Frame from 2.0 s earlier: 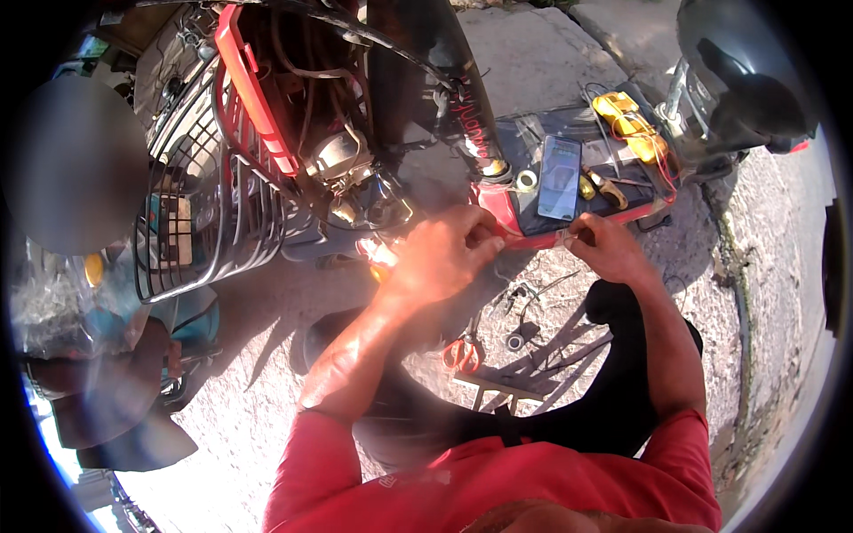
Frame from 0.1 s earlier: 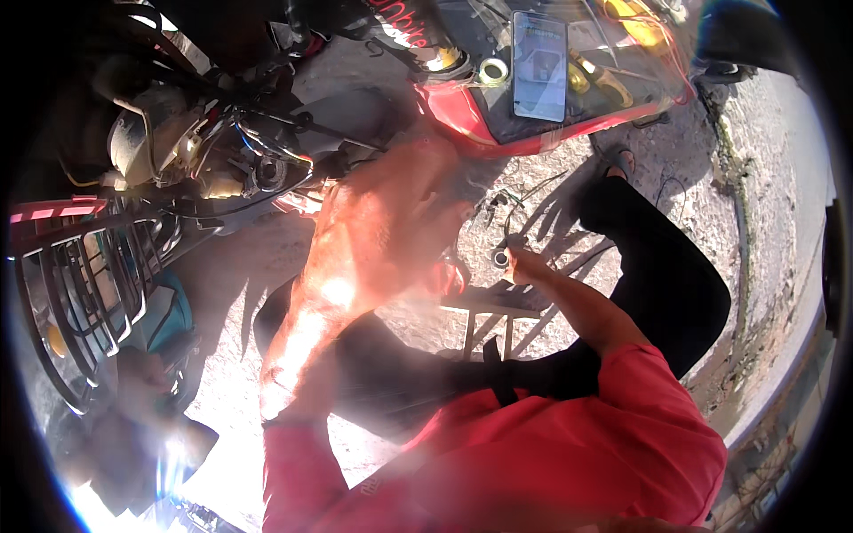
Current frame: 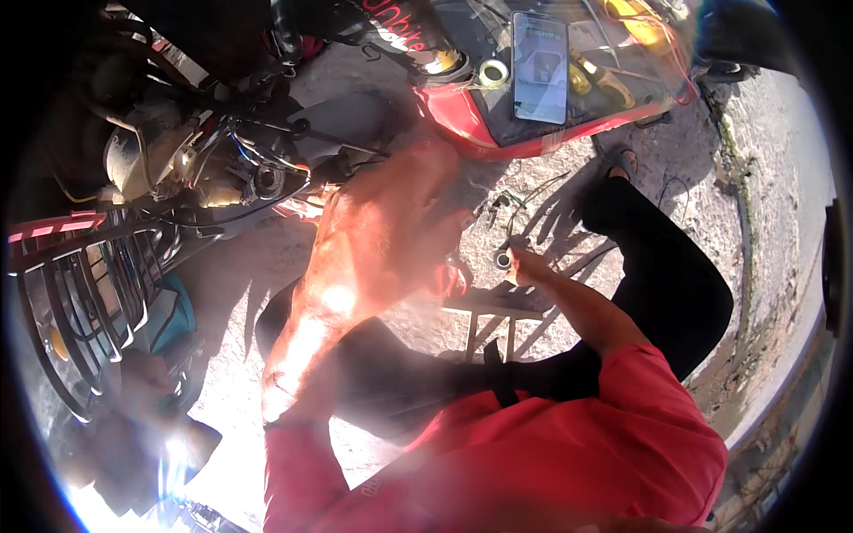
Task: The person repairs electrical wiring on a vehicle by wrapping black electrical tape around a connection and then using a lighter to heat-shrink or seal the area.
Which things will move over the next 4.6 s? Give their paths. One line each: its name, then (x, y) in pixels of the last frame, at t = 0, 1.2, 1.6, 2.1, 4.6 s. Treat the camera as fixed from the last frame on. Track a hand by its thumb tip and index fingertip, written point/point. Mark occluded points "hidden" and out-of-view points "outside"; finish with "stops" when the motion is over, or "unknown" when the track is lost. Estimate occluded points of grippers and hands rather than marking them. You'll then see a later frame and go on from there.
black electrical tape roll: (503, 261) (466, 240) (478, 192) (439, 173) (450, 147)
left hand: (458, 218)/(449, 173) (443, 215)/(447, 169) (411, 204)/(410, 147) (418, 167)/(438, 157) (410, 188)/(396, 150)
right hand: (503, 276)/(511, 259) (470, 254)/(475, 254) (539, 186)/(453, 171) (487, 164)/(456, 196) (464, 170)/(446, 127)

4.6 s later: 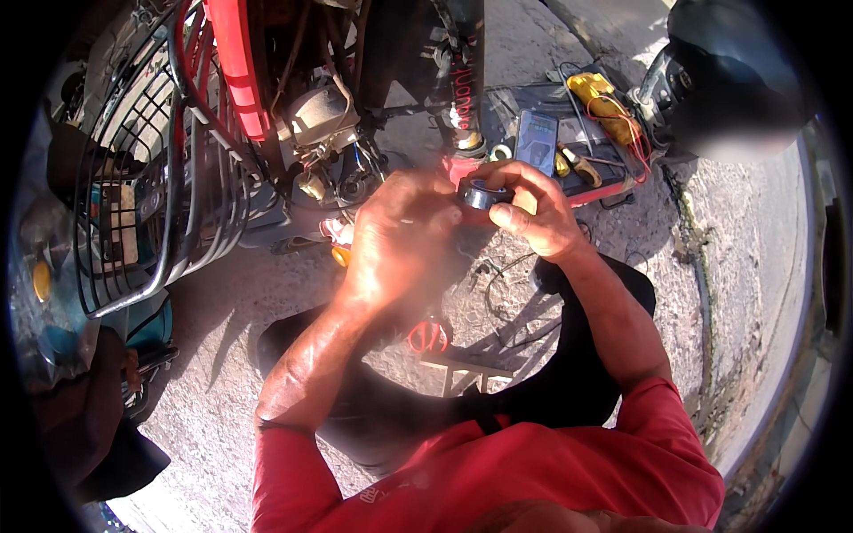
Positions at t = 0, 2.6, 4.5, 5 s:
black electrical tape roll: (485, 195) (442, 232) hidden hidden
left hand: (456, 217)/(450, 191) (413, 234)/(412, 232) (377, 171)/(382, 157) (375, 178)/(377, 162)
right hand: (491, 211)/(480, 183) (455, 235)/(429, 224) (416, 156)/(410, 155) (414, 151)/(414, 148)

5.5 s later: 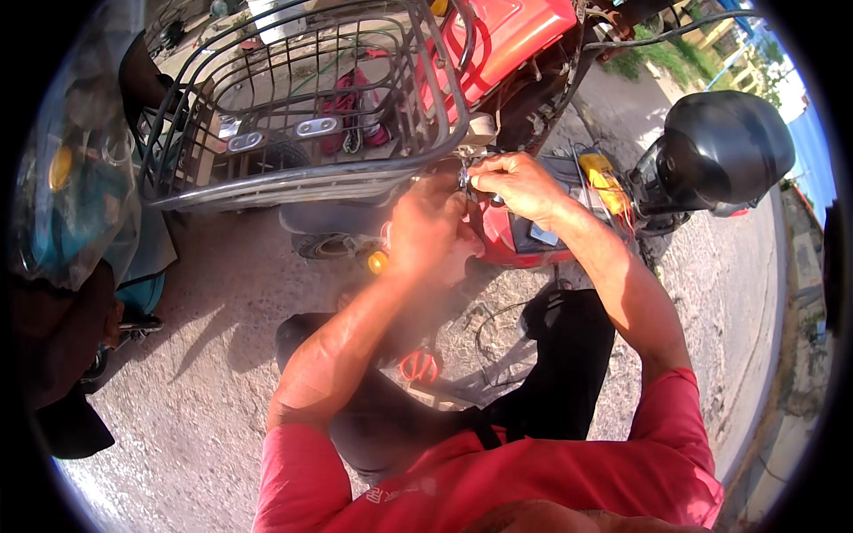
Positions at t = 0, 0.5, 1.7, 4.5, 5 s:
left hand: (464, 197)/(456, 184) (463, 184)/(461, 183) (463, 192)/(465, 182) (462, 226)/(443, 193) (463, 223)/(437, 190)

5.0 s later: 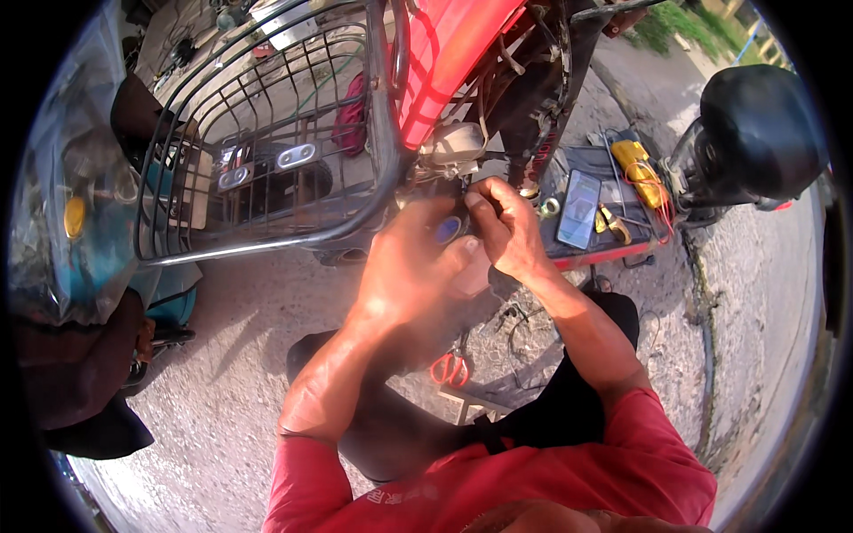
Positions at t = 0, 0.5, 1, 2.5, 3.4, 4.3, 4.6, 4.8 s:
black electrical tape roll: (448, 228) (442, 220) (444, 220) (451, 209) (448, 204) stops
left hand: (466, 244)/(439, 205) (457, 233)/(433, 206) (460, 235)/(438, 207) (430, 204)/(436, 193) (459, 222)/(435, 177) (465, 232)/(422, 180) stops
right hand: (469, 197)/(468, 204) (465, 196)/(467, 200) (463, 197)/(468, 200) (462, 213)/(452, 190) (466, 210)/(468, 190) (464, 208)/(459, 185) (461, 211)/(459, 198) (460, 209)/(457, 195)

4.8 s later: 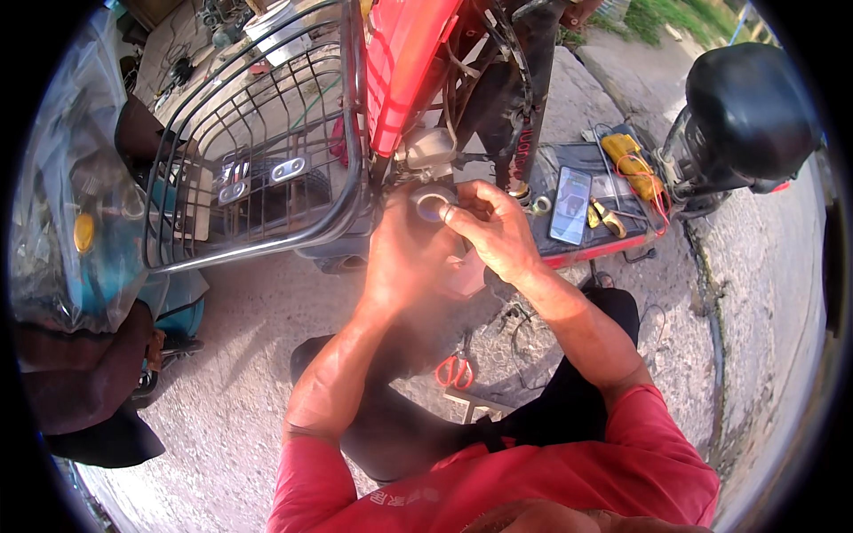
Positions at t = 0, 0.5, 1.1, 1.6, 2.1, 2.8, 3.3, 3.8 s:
black electrical tape roll: (432, 207) (452, 198) stops
right hand: (446, 210)/(444, 198) (459, 199)/(462, 175) (459, 200)/(456, 189) (461, 199)/(453, 200) stops

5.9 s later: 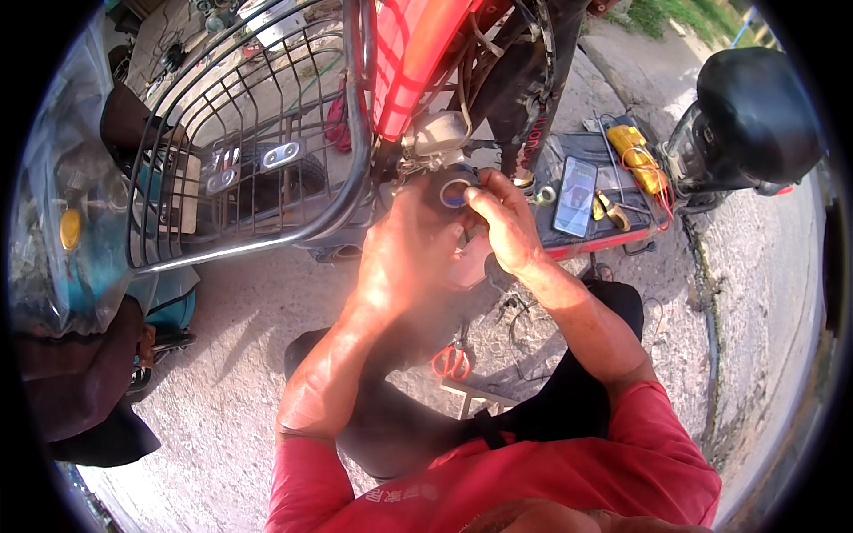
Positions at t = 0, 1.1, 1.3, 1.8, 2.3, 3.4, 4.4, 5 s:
black electrical tape roll: (454, 192) (455, 192) (456, 195) (455, 196) (460, 195) (470, 194) (462, 198) (448, 208)
left hand: (452, 231)/(420, 186) (450, 231)/(422, 184) (447, 232)/(421, 186) (455, 220)/(428, 181) (453, 223)/(425, 186) (476, 254)/(471, 220) (443, 223)/(432, 216) (450, 235)/(429, 211)
right hand: (469, 192)/(459, 188) (468, 191)/(457, 185) (468, 194)/(459, 187) (467, 196)/(460, 188) (476, 196)/(463, 190) (487, 197)/(477, 181) (482, 196)/(464, 192) (468, 185)/(447, 182)

